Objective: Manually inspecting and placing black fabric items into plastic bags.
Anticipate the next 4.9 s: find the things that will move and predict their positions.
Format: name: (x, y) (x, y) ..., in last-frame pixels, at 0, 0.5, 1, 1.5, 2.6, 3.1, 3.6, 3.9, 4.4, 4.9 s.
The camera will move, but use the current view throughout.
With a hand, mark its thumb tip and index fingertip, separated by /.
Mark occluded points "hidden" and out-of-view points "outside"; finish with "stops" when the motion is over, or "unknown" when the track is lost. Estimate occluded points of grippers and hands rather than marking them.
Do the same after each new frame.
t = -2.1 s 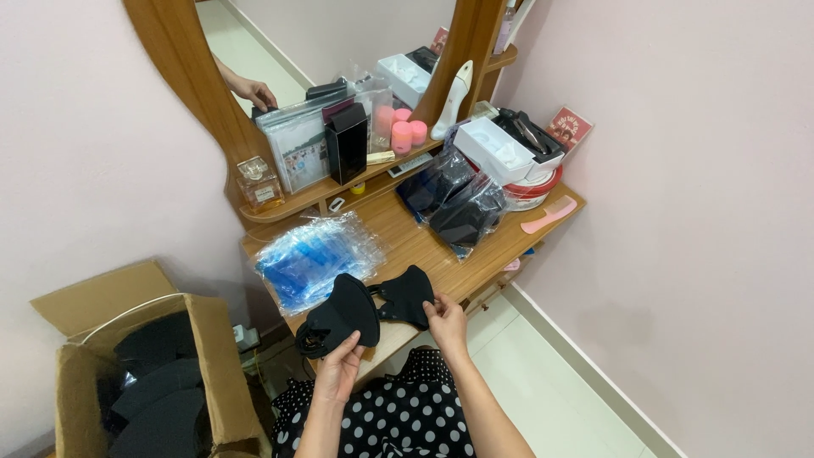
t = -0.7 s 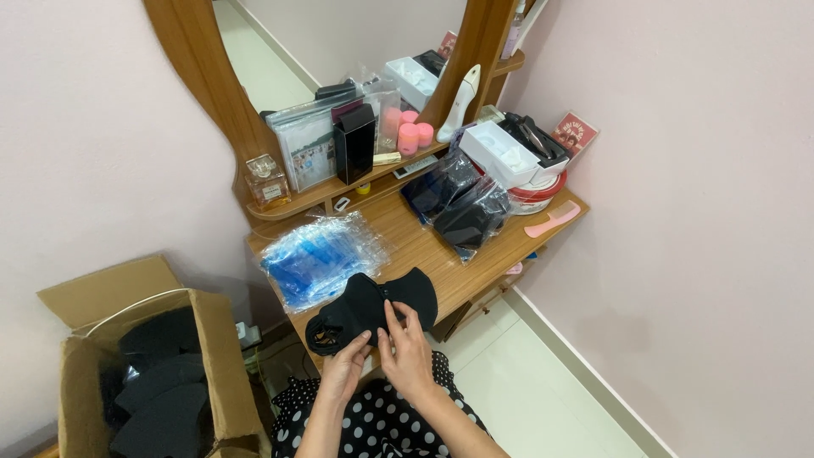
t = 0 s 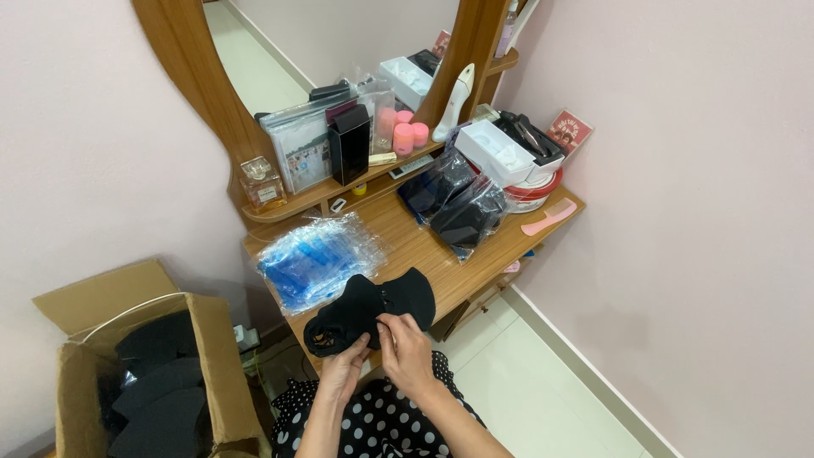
black face mask: (362, 305) (401, 292) (404, 299) (405, 298) (409, 296) (409, 296) hidden hidden hidden hidden
black face mask: hidden hidden hidden hidden hidden (359, 304) (401, 286) (403, 299) (403, 297) (409, 294)
right hand: (381, 326)/(378, 319) (424, 298)/(424, 293) (426, 310)/(428, 294) (424, 308)/(427, 294) (371, 336)/(373, 306) (377, 328)/(375, 323) (421, 298)/(422, 292) (424, 307)/(428, 293) (420, 310)/(423, 295) (384, 320)/(380, 299)

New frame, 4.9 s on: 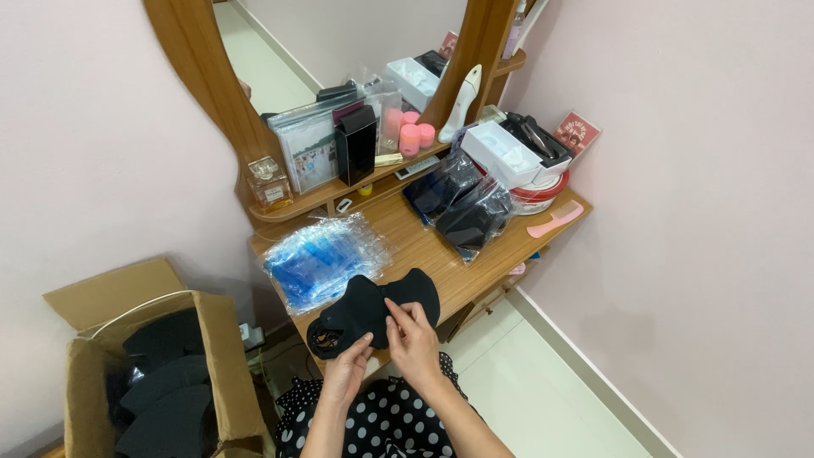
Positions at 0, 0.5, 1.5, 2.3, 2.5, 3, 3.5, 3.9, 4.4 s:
black face mask: hidden (362, 303) (408, 291) (414, 297) (416, 292) (416, 292) (416, 292) (416, 292) hidden
black face mask: hidden hidden hidden hidden hidden hidden (365, 306) (386, 304) (412, 300)
right hand: (389, 320)/(385, 300) (377, 331)/(375, 323) (430, 298)/(431, 291) (424, 314)/(429, 296) (419, 311)/(423, 293) (379, 336)/(386, 304) (389, 324)/(387, 318) (411, 311)/(410, 306) (433, 308)/(438, 294)

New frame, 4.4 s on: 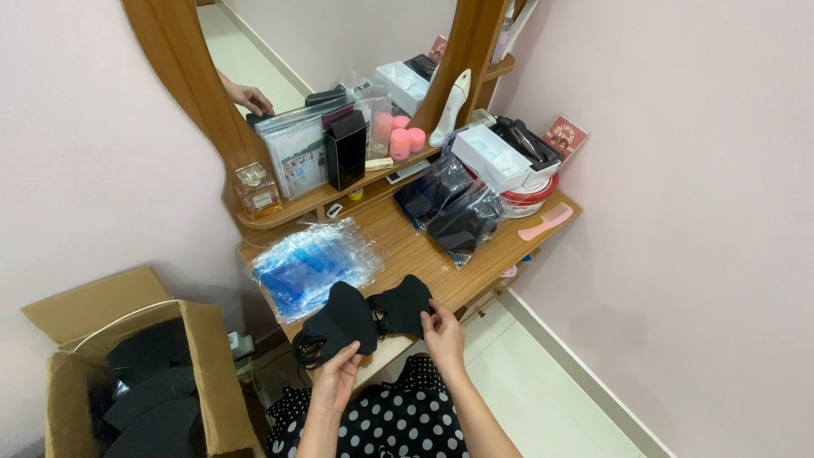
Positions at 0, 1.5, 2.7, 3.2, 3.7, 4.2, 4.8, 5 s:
black face mask: hidden (355, 308) (405, 305) stops
right hand: (424, 312)/(429, 299) (369, 335)/(367, 330) (426, 313)/(431, 300) (415, 319)/(418, 303) (412, 317)/(412, 302) (371, 333)/(374, 302) (371, 334)/(371, 329) (373, 332)/(370, 324)

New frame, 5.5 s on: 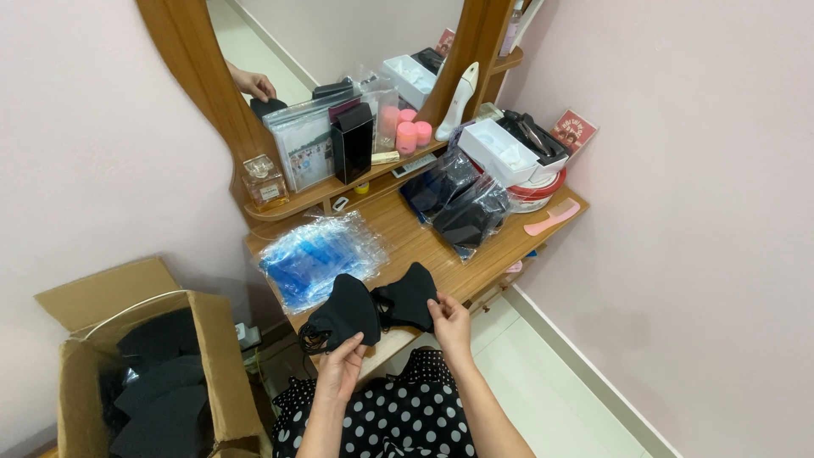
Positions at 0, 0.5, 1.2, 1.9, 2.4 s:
right hand: (430, 299)/(428, 294) (425, 307)/(432, 288) (411, 310)/(414, 289) (376, 328)/(378, 315) (385, 320)/(383, 313)

